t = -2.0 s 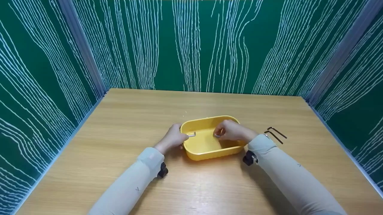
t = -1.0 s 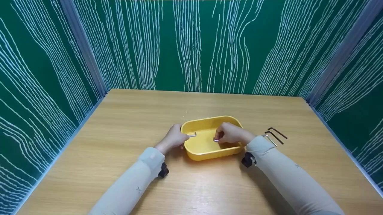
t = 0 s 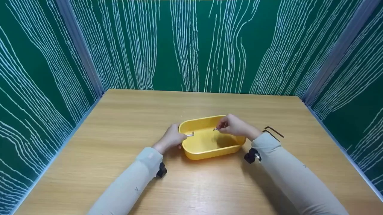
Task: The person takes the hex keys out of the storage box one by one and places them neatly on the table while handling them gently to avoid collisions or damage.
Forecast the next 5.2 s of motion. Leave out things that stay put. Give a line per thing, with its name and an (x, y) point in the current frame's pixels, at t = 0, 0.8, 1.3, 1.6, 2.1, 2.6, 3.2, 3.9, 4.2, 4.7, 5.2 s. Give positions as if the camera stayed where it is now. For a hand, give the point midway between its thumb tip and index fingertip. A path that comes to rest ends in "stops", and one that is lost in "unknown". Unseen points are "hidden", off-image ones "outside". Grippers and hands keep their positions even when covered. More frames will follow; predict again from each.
small silver hex key: (217, 129) (227, 121) (235, 120) (241, 119) (250, 126) (253, 135) (253, 143) (256, 145) stops
right hand: (226, 129) (237, 122) (246, 121) (250, 122) (260, 127) (263, 136) (263, 144) (267, 146) (269, 138) (268, 128) (260, 123)

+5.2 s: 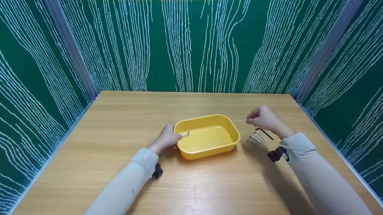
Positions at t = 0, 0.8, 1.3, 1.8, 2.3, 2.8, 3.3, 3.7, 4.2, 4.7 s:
right hand: (254, 120) (243, 119) (236, 119) (227, 120) (219, 124) (208, 128) (200, 132) (197, 133) (195, 133) (194, 136)

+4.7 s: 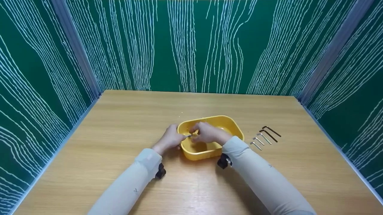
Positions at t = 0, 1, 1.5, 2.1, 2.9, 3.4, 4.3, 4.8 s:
small silver hex key: (189, 136) (192, 138) (197, 142) (200, 144) (202, 146) (202, 142) (210, 135) (214, 132)
right hand: (198, 136) (202, 141) (206, 142) (206, 142) (211, 144) (211, 142) (221, 135) (224, 132)

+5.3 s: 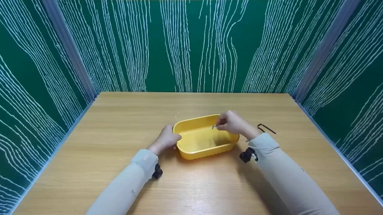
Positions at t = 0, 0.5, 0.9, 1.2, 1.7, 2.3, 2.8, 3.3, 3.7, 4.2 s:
small silver hex key: (215, 127) (222, 125) (228, 123) (233, 124) (240, 124) (246, 130) (245, 139) (245, 146) stops
right hand: (225, 127) (233, 124) (238, 124) (242, 124) (250, 126) (256, 132) (256, 140) (256, 147) (255, 148) (254, 139)

